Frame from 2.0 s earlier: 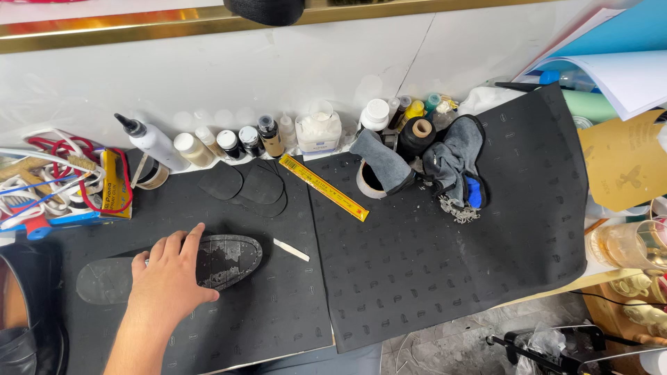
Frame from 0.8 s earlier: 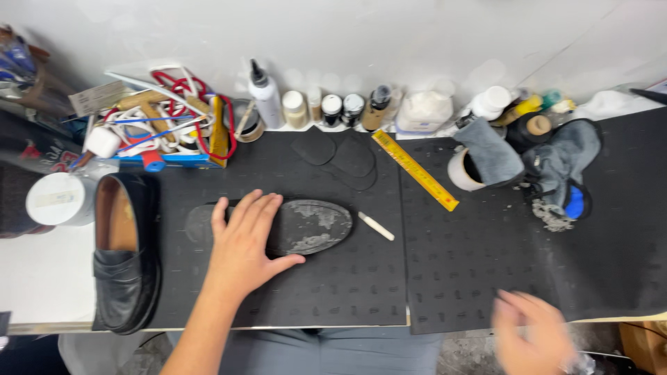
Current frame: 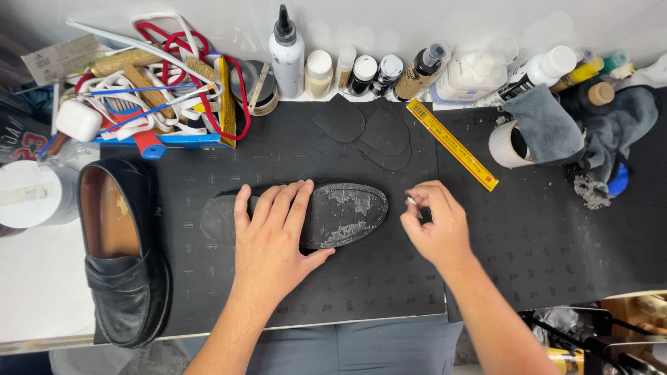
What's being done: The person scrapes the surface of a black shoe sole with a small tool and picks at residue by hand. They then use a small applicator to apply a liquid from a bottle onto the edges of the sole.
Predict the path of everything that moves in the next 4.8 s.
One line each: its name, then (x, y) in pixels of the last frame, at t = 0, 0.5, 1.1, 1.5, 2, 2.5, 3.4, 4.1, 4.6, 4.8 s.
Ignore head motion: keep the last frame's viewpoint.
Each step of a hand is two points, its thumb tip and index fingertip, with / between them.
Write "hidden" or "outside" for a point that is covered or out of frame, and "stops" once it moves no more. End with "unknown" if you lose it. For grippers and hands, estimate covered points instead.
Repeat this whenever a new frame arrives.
black loafer with worn, patchy sole: (295, 217) (293, 212) (290, 210) (292, 210) (292, 210) (292, 210) (293, 210) (297, 197) stops
small white-handled scraper blade: (413, 202) (367, 203) hidden hidden hidden hidden hidden hidden hidden hidden
left hand: (330, 254)/(307, 181) (330, 252)/(314, 178) (329, 248)/(310, 174) (330, 249)/(311, 174) (332, 249)/(312, 174) (331, 248)/(311, 173) (331, 249)/(311, 175) (323, 234)/(310, 163) stops
right hand: (410, 203)/(410, 193) (360, 211)/(359, 198) (356, 211)/(349, 195) (353, 206)/(350, 193) (357, 207)/(356, 194) (355, 209)/(351, 195) (357, 203)/(354, 193) (381, 202)/(380, 196) (364, 205)/(362, 196) (364, 205)/(360, 197)

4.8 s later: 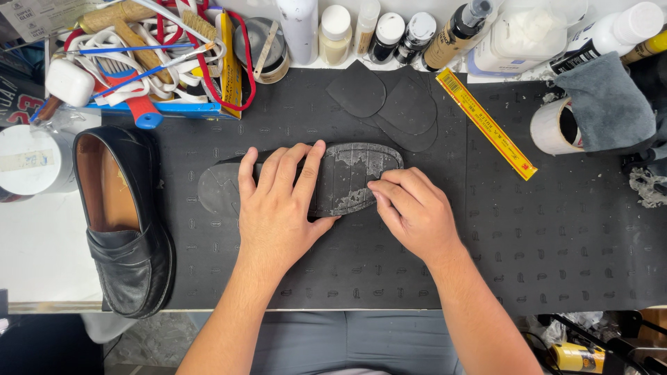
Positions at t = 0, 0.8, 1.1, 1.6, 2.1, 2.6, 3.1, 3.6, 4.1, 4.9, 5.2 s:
left hand: (334, 221)/(320, 143) (332, 222)/(321, 143) (333, 221)/(321, 143) (336, 221)/(322, 141) (333, 223)/(320, 142) (332, 224)/(319, 143) (333, 224)/(321, 143) (354, 224)/(350, 165) (379, 201)/(375, 190) (368, 215)/(363, 204) (351, 225)/(351, 166)
right hand: (377, 192)/(373, 183) (364, 193)/(370, 194) (366, 187)/(378, 196) (381, 195)/(387, 194) (375, 195)/(371, 186) (364, 199)/(372, 198) (374, 197)/(380, 200) (386, 190)/(386, 179) (390, 183)/(405, 150) (386, 175)/(398, 147) (384, 191)/(393, 184)

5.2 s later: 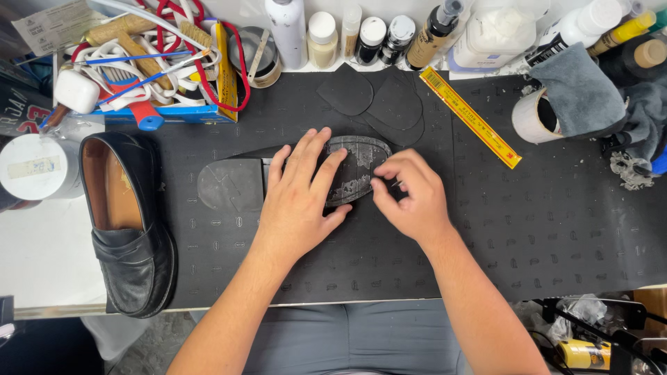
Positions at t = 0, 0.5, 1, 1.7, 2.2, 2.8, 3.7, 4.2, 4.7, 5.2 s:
black loafer with worn, patchy sole: (296, 177) (295, 176) (294, 176) (295, 174) (295, 173) (297, 174) (298, 174) (305, 173) (339, 145) (375, 183)
left hand: (345, 212)/(342, 154) (339, 208)/(342, 148) (340, 206)/(342, 147) (341, 211)/(343, 146) (339, 209)/(343, 145) (342, 213)/(345, 147) (343, 211)/(346, 147) (345, 189)/(299, 114) (337, 156)/(308, 134) (358, 210)/(340, 177)
right hand: (375, 179)/(383, 170) (361, 187)/(364, 185) (360, 189)/(364, 179) (364, 187)/(362, 172) (363, 187)/(359, 176) (375, 188)/(375, 180) (379, 186)/(381, 180) (366, 192)/(367, 158) (381, 142)/(385, 126) (352, 154)/(351, 140)

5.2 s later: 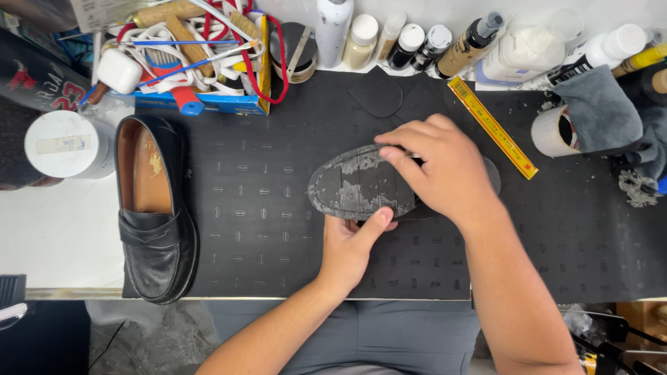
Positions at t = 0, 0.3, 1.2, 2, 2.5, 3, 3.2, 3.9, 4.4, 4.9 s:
small white-handled scraper blade: hidden hidden (367, 178) (383, 160) (383, 159) (383, 159) (382, 160) (382, 157) (382, 167) (381, 169)
left hand: (383, 209)/(362, 178) (365, 237)/(340, 158) (369, 234)/(342, 157) (354, 229)/(349, 153) stops
right hand: (384, 154)/(382, 141) (378, 164)/(374, 149) (367, 188)/(362, 172) (372, 178)/(356, 166) (369, 180)/(353, 165) (366, 180)/(351, 165) (368, 181)/(350, 166) (367, 175)/(352, 162) (366, 185)/(350, 169) (367, 185)/(349, 171)

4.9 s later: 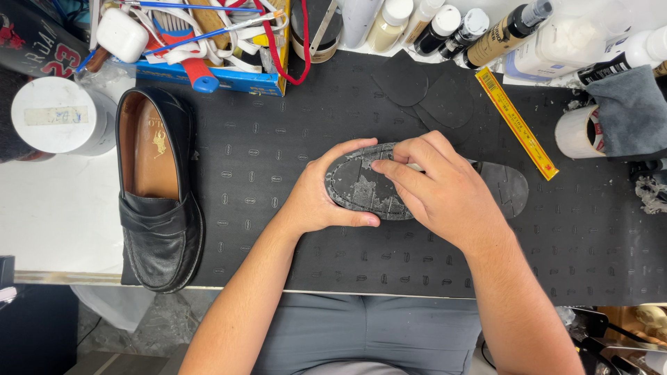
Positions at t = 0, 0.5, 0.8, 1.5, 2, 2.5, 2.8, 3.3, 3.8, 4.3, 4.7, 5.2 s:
small white-handled scraper blade: (412, 167) (418, 161) (410, 167) (396, 172) (389, 168) (392, 159) (430, 158) (423, 155) (425, 154) (423, 156) (421, 155) (410, 163)
left hand: (376, 228)/(374, 144) (377, 227)/(375, 143) (377, 227)/(375, 144) (377, 227)/(375, 143) (378, 227)/(375, 143) (378, 227)/(376, 144) (362, 195)/(359, 149) (352, 186)/(352, 176) (359, 177)/(360, 161) (351, 176)/(345, 170) (352, 179)/(347, 169) (342, 182)/(340, 169)
right hand: (394, 183)/(377, 166) (396, 175)/(381, 159) (395, 184)/(381, 163) (394, 181)/(382, 165) (391, 174)/(384, 160) (396, 167)/(388, 154) (411, 158)/(418, 138) (400, 163)/(407, 147) (410, 163)/(409, 147) (408, 164)/(405, 149) (405, 166)/(404, 149) (399, 170)/(398, 154)

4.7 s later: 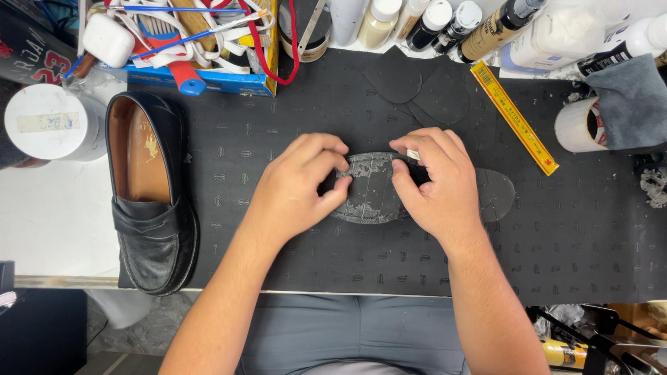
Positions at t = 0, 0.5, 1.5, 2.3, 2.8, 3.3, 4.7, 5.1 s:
black loafer with worn, patchy sole: (407, 191) (411, 196) (440, 206) (414, 194) (413, 193) (413, 195) (410, 195) (408, 193)
small white-handled scraper blade: (413, 154) (401, 162) (432, 167) (410, 157) (411, 155) (410, 156) (407, 158) (384, 172)
left hand: (344, 179)/(338, 169) (334, 182)/(332, 169) (342, 177)/(343, 167) (342, 180)/(337, 162) (343, 176)/(339, 160) (326, 169)/(321, 159) (330, 166)/(326, 156) (346, 206)/(338, 148)
right hand: (397, 165)/(396, 148) (390, 170)/(388, 153) (426, 168)/(418, 157) (404, 161)/(396, 149) (405, 159)/(396, 147) (403, 156)/(393, 147) (397, 162)/(392, 145) (379, 181)/(384, 170)

